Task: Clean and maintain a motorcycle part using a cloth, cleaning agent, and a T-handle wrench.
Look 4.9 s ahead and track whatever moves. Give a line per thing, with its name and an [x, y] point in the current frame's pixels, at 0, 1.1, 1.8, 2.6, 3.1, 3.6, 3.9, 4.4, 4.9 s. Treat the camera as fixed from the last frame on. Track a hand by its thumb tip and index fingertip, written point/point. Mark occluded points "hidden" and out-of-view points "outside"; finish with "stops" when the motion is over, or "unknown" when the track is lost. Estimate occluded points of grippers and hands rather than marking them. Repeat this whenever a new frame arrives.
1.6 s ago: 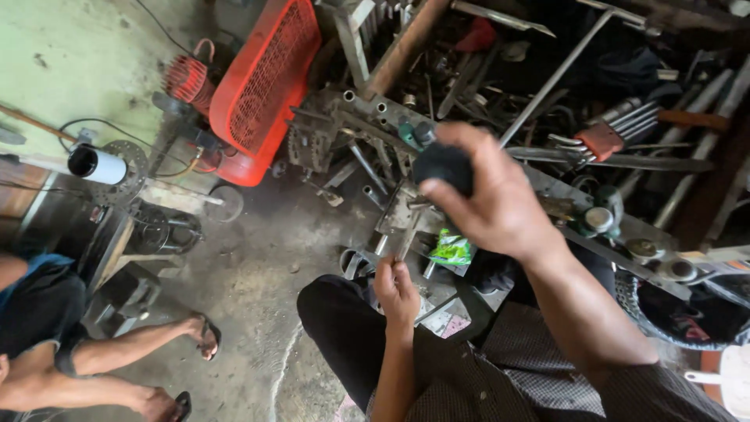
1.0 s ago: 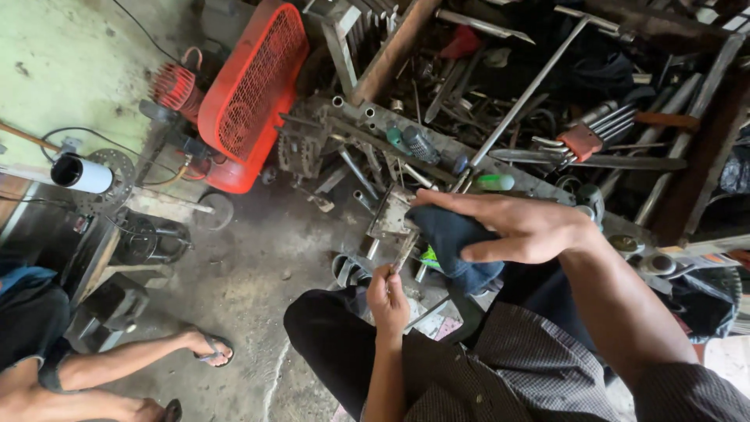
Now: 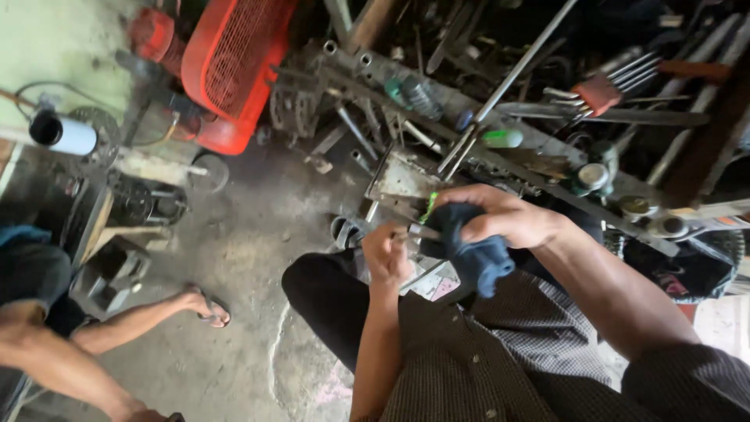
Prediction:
dark blue cloth: [471, 246] [405, 231] [399, 223] [390, 227] [379, 239] [375, 255] [398, 269] [434, 278] [462, 254]
silver T-handle wrench: [420, 232] [385, 260] [368, 235] [362, 207] [362, 226] [361, 214] [313, 205] [327, 167] [448, 42]
left hand: [401, 240]/[403, 232] [384, 247]/[388, 254] [384, 251]/[386, 253] [360, 221]/[350, 191] [347, 223]/[351, 210] [328, 198]/[326, 195] [226, 177]/[225, 158] [399, 218]/[413, 201] [448, 130]/[454, 102]
right hand: [468, 243]/[433, 227] [390, 236]/[391, 206] [383, 229]/[393, 196] [385, 231]/[388, 205] [371, 239]/[367, 207] [361, 261]/[353, 237] [385, 280]/[382, 265] [417, 275]/[408, 267] [452, 250]/[447, 236]

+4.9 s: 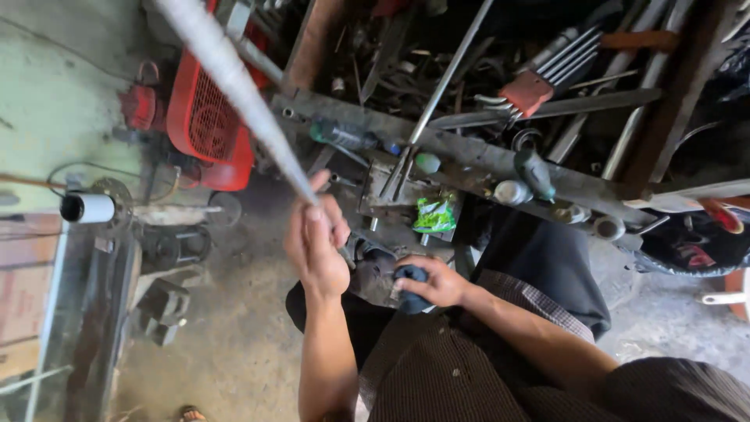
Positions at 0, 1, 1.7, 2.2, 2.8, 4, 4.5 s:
dark blue cloth: [410, 288] [417, 272] [416, 275] [415, 278] [422, 272] [387, 290] [421, 259]
silver T-handle wrench: [275, 141] [452, 86] [448, 100] [459, 102] [466, 81] stops
left hand: [311, 207]/[321, 176] [444, 98]/[441, 79] [453, 109]/[452, 88] [460, 119]/[456, 94] [414, 116]/[405, 102] [361, 284]/[355, 273] [242, 103]/[224, 98]
right hand: [398, 286]/[396, 271] [405, 273]/[402, 255] [404, 277]/[399, 257] [402, 279]/[398, 259] [412, 271]/[403, 242] [414, 306]/[396, 278] [418, 254]/[417, 248]

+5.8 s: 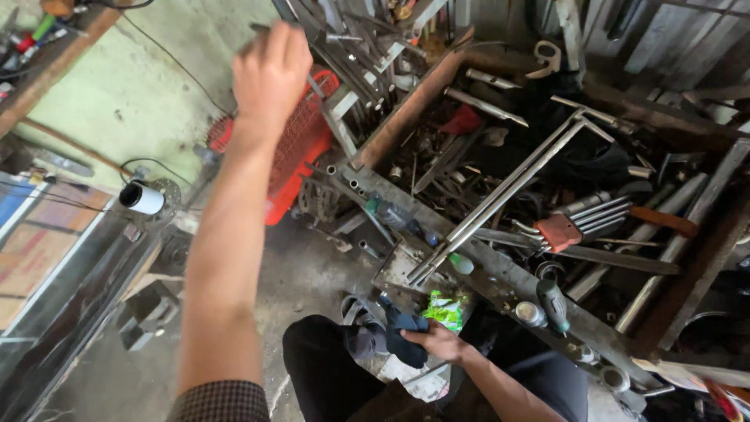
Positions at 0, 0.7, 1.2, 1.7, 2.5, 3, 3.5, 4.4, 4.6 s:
dark blue cloth: [405, 335] [410, 330] [413, 337] [405, 331] [295, 288] [300, 301] [318, 329] [313, 349] [307, 350]
dark gray T-handle wrench: [319, 38] [231, 44] hidden hidden [286, 300] [290, 317] [304, 324] [296, 348] [292, 349]
left hand: [293, 47]/[293, 47] [145, 1]/outside unknown
right hand: [405, 337]/[404, 335] [411, 329]/[407, 331] [411, 334]/[415, 331] [415, 323]/[407, 322] [312, 274]/[299, 278] [318, 295]/[302, 289] [313, 307]/[312, 306] [305, 341]/[302, 331] [301, 342]/[298, 331]

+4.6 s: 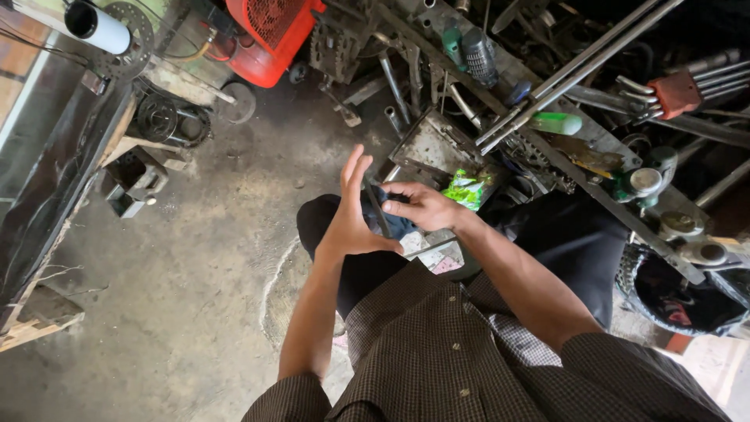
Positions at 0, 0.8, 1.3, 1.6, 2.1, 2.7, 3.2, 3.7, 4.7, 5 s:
dark blue cloth: [388, 213] [394, 207] [402, 190] [400, 198] [396, 207] [410, 204] [410, 216] [426, 230] [429, 238] [448, 236]
dark gray T-handle wrench: [379, 212] [403, 191] [408, 177] [403, 175] [398, 178] [383, 175] [379, 181] [397, 178] [376, 181] [403, 176]
left hand: [402, 250]/[363, 157] [398, 200]/[373, 155] [402, 191]/[393, 189] [404, 187]/[391, 194] [390, 170]/[388, 182] [330, 171]/[351, 179] [399, 200]/[405, 196] [416, 200]/[420, 194] [391, 195]/[396, 187] [417, 204]/[416, 181]
right hand: [385, 206]/[372, 194] [402, 197]/[397, 184] [402, 191]/[412, 176] [400, 198]/[410, 191] [403, 209]/[413, 201] [409, 215]/[420, 212] [410, 219]/[418, 212] [434, 208]/[433, 212] [430, 220]/[420, 223] [456, 213]/[441, 221]

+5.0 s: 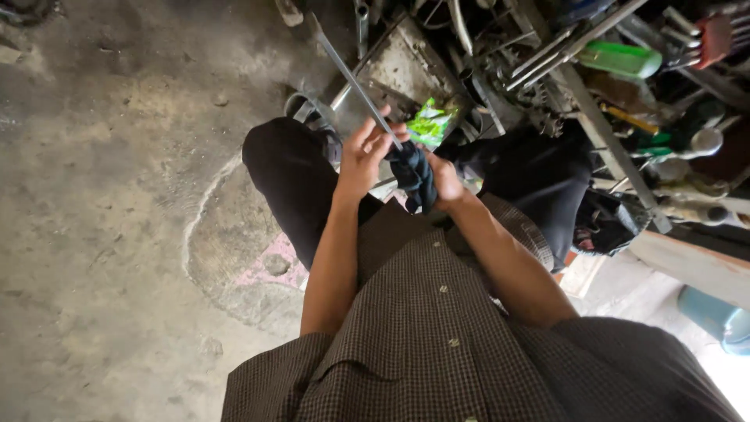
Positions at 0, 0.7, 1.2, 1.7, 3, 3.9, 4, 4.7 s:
dark blue cloth: [412, 176] [414, 146] [414, 146] [448, 155] [411, 183] [396, 168] [396, 168] [405, 152]
dark gray T-handle wrench: [366, 100] [333, 115] [335, 125] [331, 115] [389, 113] [390, 111] [390, 111] [414, 120]
left hand: [386, 137]/[384, 108] [382, 138]/[367, 123] [375, 132]/[363, 127] [362, 128]/[351, 112] [374, 152]/[370, 140] [401, 174]/[391, 190] [401, 172]/[391, 189] [407, 182]/[390, 172]
right hand: [423, 149]/[406, 159] [425, 141]/[424, 143] [421, 137]/[424, 141] [478, 136]/[449, 130] [409, 176]/[404, 168] [398, 155]/[392, 155] [399, 154]/[393, 155] [413, 123]/[406, 133]

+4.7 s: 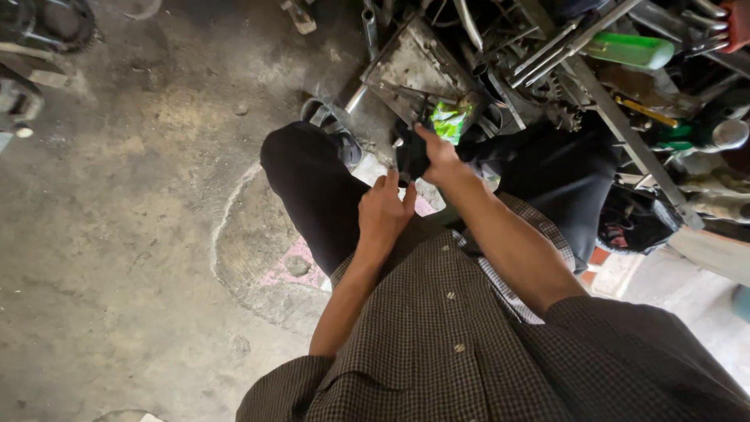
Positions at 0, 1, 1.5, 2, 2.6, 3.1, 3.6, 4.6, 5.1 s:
dark blue cloth: [411, 155] [410, 147] [401, 157] [407, 144] [412, 154] [405, 142] [404, 134] [402, 112] [395, 117]
dark gray T-handle wrench: [418, 123] [406, 118] [399, 125] [402, 117] [401, 129] [402, 111] [404, 108] [398, 98] [391, 97]
left hand: [412, 186]/[394, 176] [414, 189]/[402, 180] [412, 186]/[401, 179] [417, 185]/[401, 178] [414, 190]/[402, 180] [417, 175]/[403, 169] [409, 171]/[398, 169] [407, 148]/[402, 143] [405, 156]/[405, 154]
right hand: [418, 126]/[411, 136] [410, 120]/[406, 129] [401, 139]/[397, 153] [415, 125]/[406, 136] [401, 132]/[407, 137] [403, 138]/[404, 145] [399, 112]/[399, 123] [395, 92]/[392, 106] [388, 93]/[382, 108]

